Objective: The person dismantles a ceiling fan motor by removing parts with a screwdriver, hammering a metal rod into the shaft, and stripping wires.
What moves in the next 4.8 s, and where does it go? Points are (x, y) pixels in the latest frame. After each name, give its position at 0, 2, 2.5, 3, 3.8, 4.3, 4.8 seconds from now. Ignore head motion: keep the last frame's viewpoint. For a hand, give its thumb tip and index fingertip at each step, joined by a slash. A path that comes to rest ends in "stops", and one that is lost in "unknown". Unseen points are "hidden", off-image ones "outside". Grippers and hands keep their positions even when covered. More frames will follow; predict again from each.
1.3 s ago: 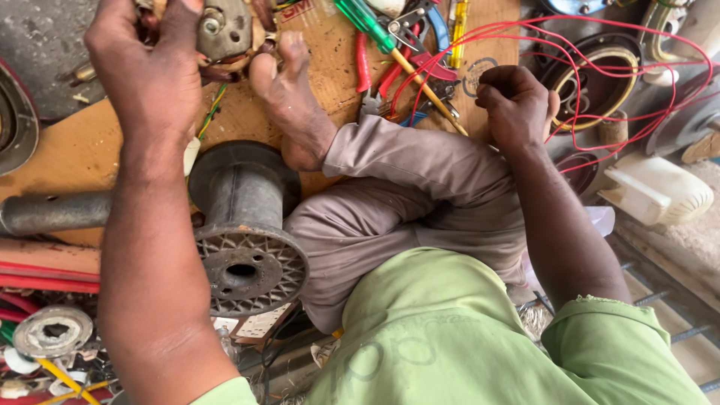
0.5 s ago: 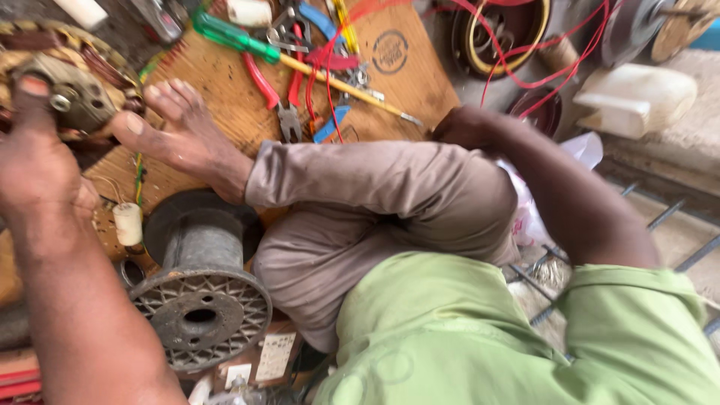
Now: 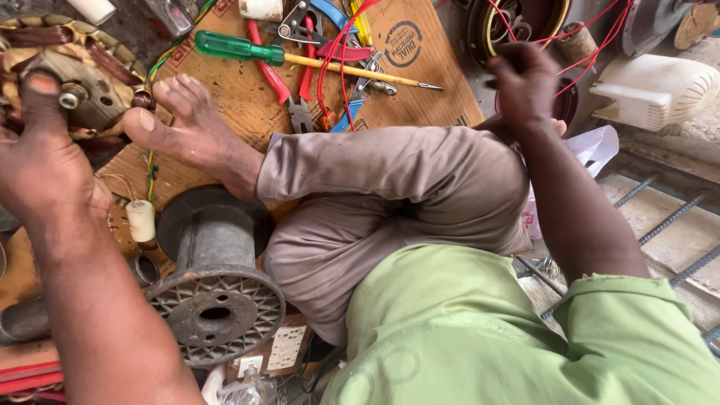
fan motor stator with copper windings and shaft: (68, 85) (76, 103) (72, 78) (67, 49) outside outside outside
hammer with dark metal handle: hidden (129, 32) (267, 93) (315, 207) stops
left hand: (40, 76)/(23, 72) (59, 99)/(30, 78) unknown

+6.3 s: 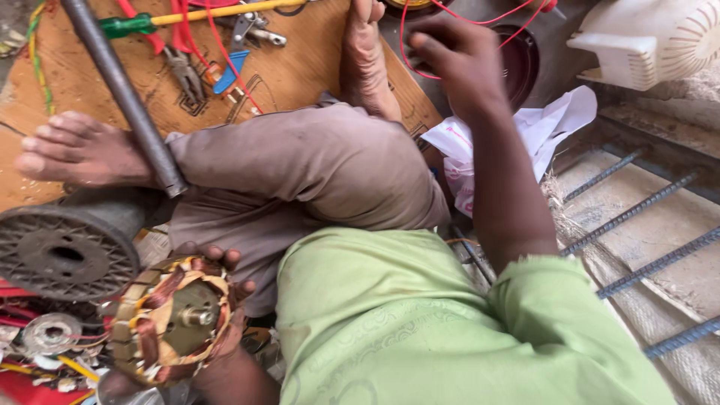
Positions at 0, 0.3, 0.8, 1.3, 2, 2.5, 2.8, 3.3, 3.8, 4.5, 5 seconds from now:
fan motor stator with copper windings and shaft: (174, 318) (186, 309) (169, 303) (173, 299) (160, 222) (172, 263) (187, 250) (182, 244) (111, 364) (124, 349) (153, 286)
thin metal rod: hidden hidden hidden hidden hidden (299, 21) (273, 79) (223, 193) (161, 335) (260, 215) (251, 212)
left hand: (123, 364)/(171, 270) (136, 318)/(189, 259) (105, 381)/(161, 260) (120, 377)/(163, 253) (121, 251)/(173, 169) (140, 306)/(166, 199) (162, 279)/(178, 207) (159, 269)/(157, 211) outside/(84, 298) (211, 366)/(66, 335) (200, 342)/(111, 230)
right hand: (423, 40)/(419, 36) outside (445, 9)/(452, 4) outside outside (301, 12)/outside (90, 37)/(35, 5) outside (223, 340)/(200, 332) (296, 213)/(267, 210) (293, 216)/(269, 209)

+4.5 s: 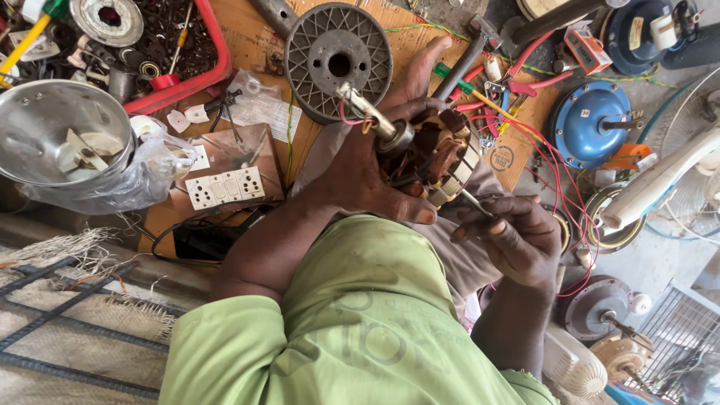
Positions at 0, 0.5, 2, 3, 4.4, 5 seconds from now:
fan motor stator with copper windings and shaft: (433, 155) (447, 156) (459, 12) outside (473, 24) (478, 19)
thin metal rod: (476, 204) (487, 199) hidden outside hidden (487, 109)
left hand: (423, 220)/(445, 118) (435, 204)/(456, 119) outside/(455, 12) outside outside (172, 66)/(167, 42)
right hand: (501, 226)/(491, 207) (513, 226)/(506, 210) outside outside (437, 51)/outside (461, 56)/outside

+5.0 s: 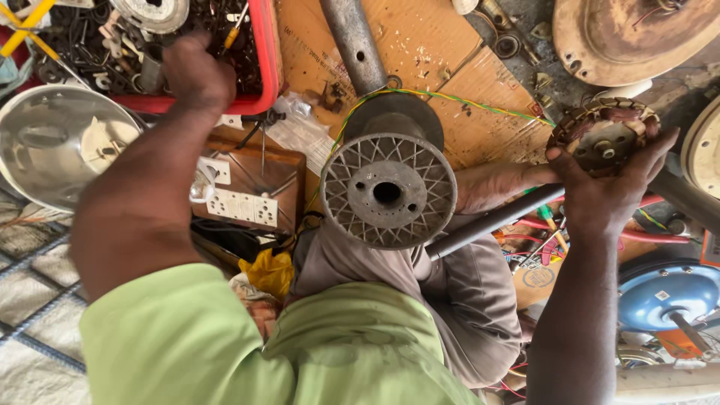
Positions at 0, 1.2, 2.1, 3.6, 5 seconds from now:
fan motor stator with copper windings and shaft: (604, 137) (568, 134) (582, 122) hidden hidden
small yellow-sleeved screwdriver: (233, 34) (572, 139) (647, 167) hidden (592, 170)
left hand: (214, 51)/(214, 19) (583, 131)/(606, 88) (675, 164)/(709, 153) (646, 166)/(713, 166) (598, 161)/(645, 150)
right hand: (553, 168)/(673, 138) (517, 150)/(639, 127) (523, 155)/(641, 130) (532, 151)/(588, 131) (530, 148)/(634, 120)

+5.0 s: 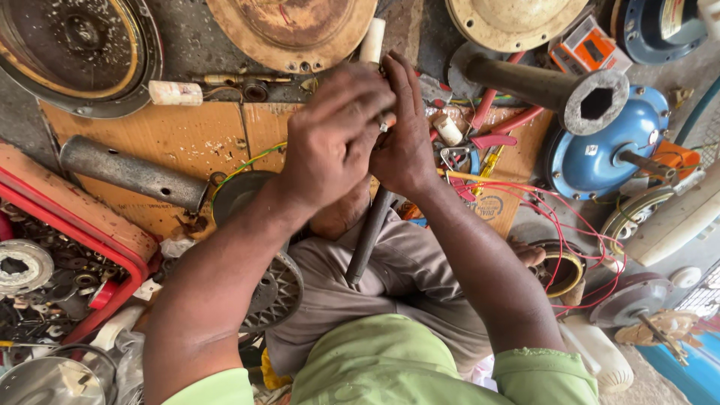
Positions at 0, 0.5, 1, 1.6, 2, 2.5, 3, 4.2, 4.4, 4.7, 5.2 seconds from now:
fan motor stator with copper windings and shaft: hidden (370, 103) (275, 186) (358, 120) (375, 115) hidden hidden hidden hidden hidden hidden
hammer with dark metal handle: (372, 225) (372, 225) (372, 225) (387, 187) (468, 230) (503, 341) (454, 292) (427, 365) outside (543, 368) outside
small yellow-sleeved screwdriver: (384, 126) (330, 121) (191, 151) (317, 105) (366, 83) hidden hidden (400, 83) (399, 78) (407, 80) (408, 80)
left hand: (376, 119)/(386, 90) (383, 71)/(363, 63) (192, 75)/(297, 117) (342, 56)/(343, 79) (371, 73)/(358, 72) (337, 64)/(331, 70) (364, 66)/(357, 67) (390, 70)/(374, 68) (385, 56)/(372, 60) (388, 59)/(377, 60) (392, 65)/(378, 67)
right hand: (353, 132)/(386, 56) (384, 154)/(434, 74) (407, 167)/(415, 150) (394, 129)/(425, 112) (450, 164)/(443, 147) (392, 260)/(445, 187) (417, 233)/(421, 174) (470, 189)/(460, 177) (536, 235)/(518, 219) (507, 224)/(511, 198) (580, 251)/(591, 219)

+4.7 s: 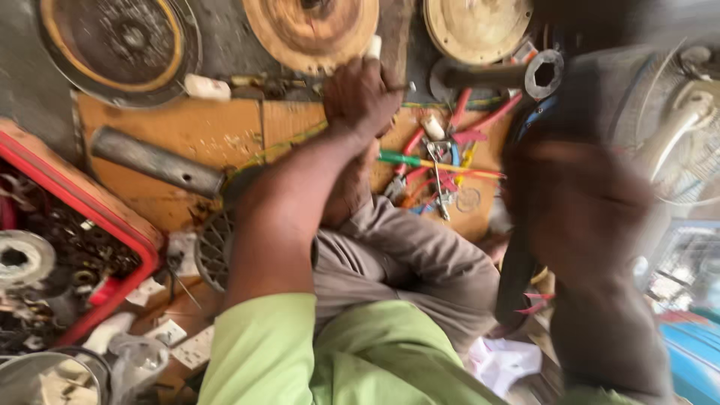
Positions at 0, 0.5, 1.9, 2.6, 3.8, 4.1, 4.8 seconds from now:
hammer with dark metal handle: (551, 169) (598, 204) (515, 160) (606, 193) (621, 218) (578, 171) (458, 193)
small yellow-sleeved screwdriver: (402, 88) (403, 88) (401, 90) (402, 93) (404, 94) (406, 92) (339, 98)
left hand: (387, 70)/(377, 73) (390, 75)/(378, 79) (387, 71)/(377, 76) (389, 71)/(380, 74) (393, 75)/(385, 77) (398, 85)/(389, 86) (401, 76)/(389, 75)
right hand: (500, 164)/(501, 145) (555, 178)/(559, 152) (485, 170)/(474, 155) (499, 168)/(479, 157) (512, 181)/(507, 142) (538, 177)/(532, 143) (456, 148)/(448, 133)

